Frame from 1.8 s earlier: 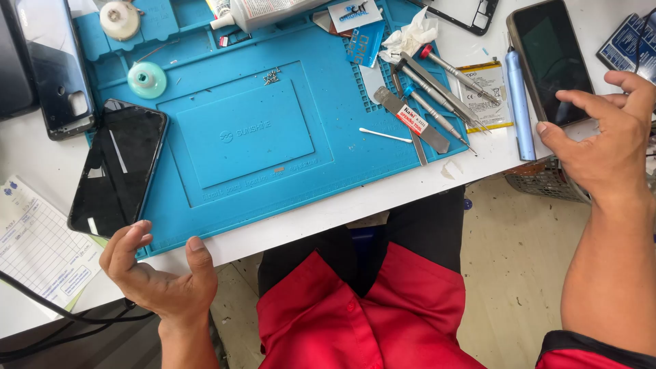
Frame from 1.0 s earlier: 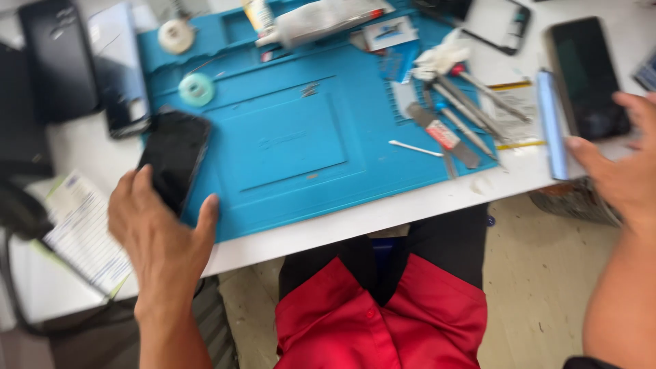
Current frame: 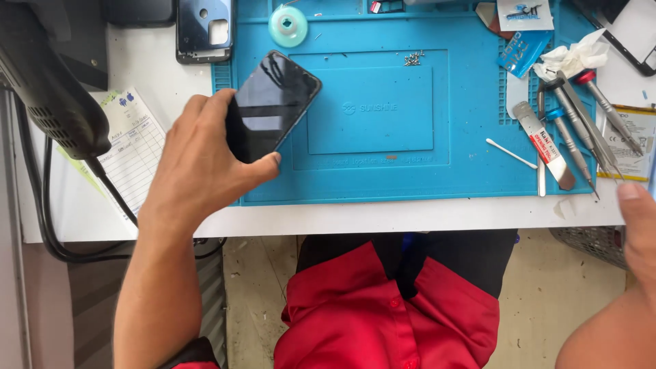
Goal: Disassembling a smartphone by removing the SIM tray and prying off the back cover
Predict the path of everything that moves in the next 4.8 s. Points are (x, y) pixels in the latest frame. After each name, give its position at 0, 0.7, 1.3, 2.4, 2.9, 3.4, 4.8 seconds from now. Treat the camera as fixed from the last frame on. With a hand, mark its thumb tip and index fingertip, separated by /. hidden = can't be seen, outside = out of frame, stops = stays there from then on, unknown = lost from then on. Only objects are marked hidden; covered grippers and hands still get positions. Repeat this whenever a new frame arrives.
black smartphone with worn screen edges: (269, 108) (473, 137) (427, 54) (384, 38) (387, 42) (391, 45) (403, 52)
orange-handled pry blade: (491, 19) (491, 19) (491, 19) (491, 19) (483, 13) hidden (465, 164)
left hand: (275, 159)/(236, 97) (408, 183)/(455, 96) (406, 93)/(346, 0) (403, 52)/(397, 33) (407, 55)/(401, 32) (419, 62)/(406, 42) (426, 62)/(403, 67)
right hand: (626, 182)/(631, 201) (548, 136)/(507, 104) (458, 143)/(474, 113) (487, 43)/(485, 14) (491, 22)/(513, 15) unknown

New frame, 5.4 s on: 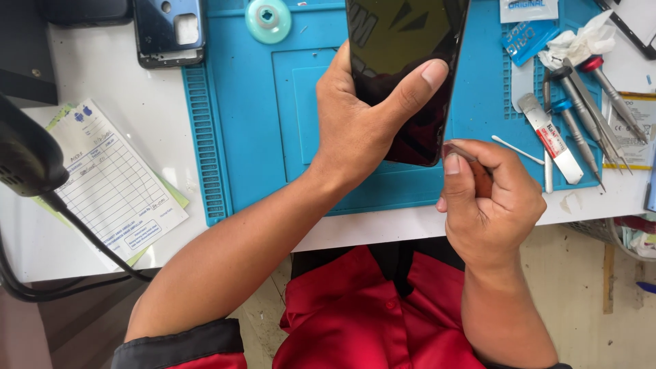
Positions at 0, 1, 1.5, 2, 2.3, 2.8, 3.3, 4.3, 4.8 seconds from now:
black smartphone with worn screen edges: (404, 64) (400, 48) (406, 64) (402, 60) (401, 55) (402, 57) (407, 58) (394, 54) (391, 38)
orange-handled pry blade: (474, 172) (479, 149) (480, 145) (473, 146) (469, 148) (463, 150) (485, 148) (473, 142) (498, 12)
left hand: (431, 68)/(403, 60) (432, 76)/(404, 100) (434, 80)/(413, 98) (430, 75)/(415, 87) (434, 78)/(409, 89) (433, 78)/(410, 90) (438, 81)/(417, 86) (429, 74)/(412, 79) (428, 71)/(414, 69)
right hand: (456, 153)/(454, 144) (464, 132)/(462, 123) (456, 133)/(457, 131) (452, 132)/(451, 126) (453, 134)/(451, 122) (453, 134)/(450, 120) (455, 141)/(452, 127) (462, 126)/(456, 117) (480, 14)/outside

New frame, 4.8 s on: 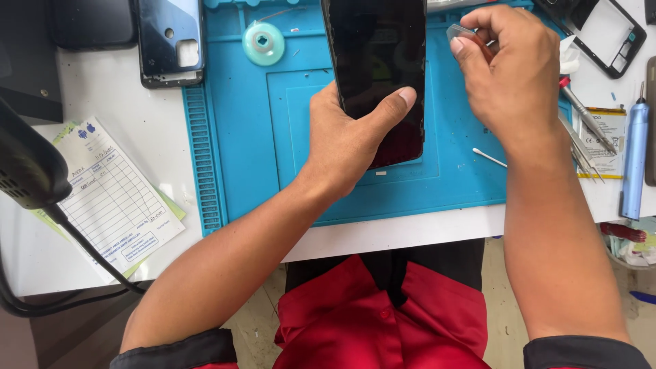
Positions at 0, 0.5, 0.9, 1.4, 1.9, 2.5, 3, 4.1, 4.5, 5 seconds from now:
black smartphone with worn screen edges: (377, 64) (378, 70) (384, 76) (389, 76) (398, 81) (420, 86) (417, 101) (423, 102) stops
orange-handled pry blade: (472, 41) (462, 62) stops
SIM tray with cards: hidden hidden hidden hidden (428, 153) (440, 163) (448, 163) (449, 176) (445, 182) (447, 182)
left hand: (410, 93)/(399, 91) (408, 91)/(395, 94) (413, 96)/(395, 102) (415, 100)/(391, 110) (420, 104)/(398, 107) (421, 105)/(415, 112) (382, 78)/(405, 73) (391, 80)/(412, 120) (403, 86)/(384, 126) (399, 84)/(397, 123)
right hand: (458, 41)/(461, 27) (446, 121)/(438, 108) (434, 139)/(433, 146) (437, 150)/(435, 137) (443, 156)/(435, 137) (436, 171)/(442, 153) (451, 168)/(454, 150) (448, 182)/(453, 164) (450, 185)/(453, 167) (457, 179)/(454, 162)

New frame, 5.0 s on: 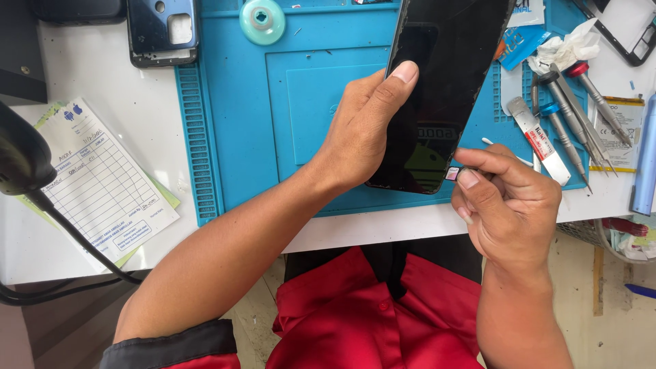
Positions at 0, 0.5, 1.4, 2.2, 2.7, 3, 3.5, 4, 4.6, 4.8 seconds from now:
black smartphone with worn screen edges: (439, 87) (427, 78) (343, 22) (372, 44) (359, 32) (385, 57) (413, 86) (421, 95) stops
SIM tray with cards: (454, 174) (456, 163) (422, 22) (424, 23) (426, 23) hidden hidden hidden hidden hidden
left hand: (409, 66)/(405, 110) (400, 56)/(402, 99) outside (349, 1)/(346, 60) outside/(341, 37) (398, 41)/(385, 35) (441, 87)/(411, 61) (446, 101)/(413, 66) (445, 106)/(418, 64) (446, 106)/(419, 67)
right hand: (465, 171)/(462, 153) (467, 161)/(463, 141) (430, 17)/(431, 14) (425, 16)/(430, 25) (444, 13)/(441, 6) (457, 98)/(437, 94) (445, 178)/(440, 160) (444, 183)/(438, 170) stops

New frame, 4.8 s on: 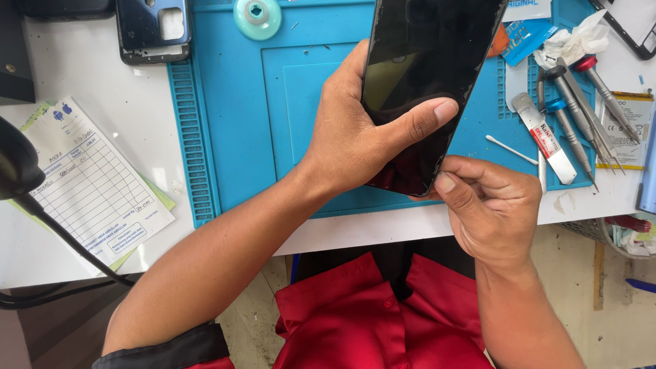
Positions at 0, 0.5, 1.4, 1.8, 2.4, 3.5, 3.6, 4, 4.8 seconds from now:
black smartphone with worn screen edges: (424, 90) (431, 91) (427, 96) (431, 98) (424, 91) (437, 103) (437, 103) (436, 103) (422, 117)
left hand: (446, 104)/(419, 63) (449, 112)/(424, 71) (450, 111)/(429, 70) (452, 116)/(427, 76) (444, 100)/(423, 76) (451, 119)/(434, 86) (452, 121)/(435, 88) (454, 122)/(438, 87) (448, 129)/(438, 103)
right hand: (439, 179)/(436, 165) (440, 184)/(444, 152) (445, 182)/(456, 153) (448, 177)/(455, 156) (445, 172)/(441, 144) (453, 175)/(471, 112) (456, 180)/(478, 110) (457, 171)/(488, 97) (464, 141)/(482, 60)

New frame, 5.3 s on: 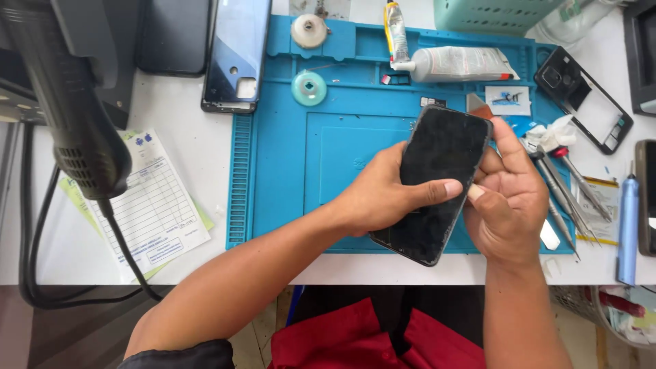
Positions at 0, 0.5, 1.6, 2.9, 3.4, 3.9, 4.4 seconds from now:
black smartphone with worn screen edges: (435, 182) (432, 183) (434, 194) (432, 201) (430, 206) (425, 208) (422, 203)
left hand: (456, 186)/(447, 170) (456, 188)/(447, 168) (456, 204)/(442, 184) (454, 210)/(445, 191) (453, 217)/(449, 193) (447, 216)/(446, 201) (446, 212)/(443, 190)
right hand: (474, 189)/(493, 121) (479, 170)/(494, 117) (496, 164)/(491, 134) (501, 167)/(493, 147) (502, 172)/(485, 147) (502, 176)/(476, 147) (500, 169)/(481, 144)

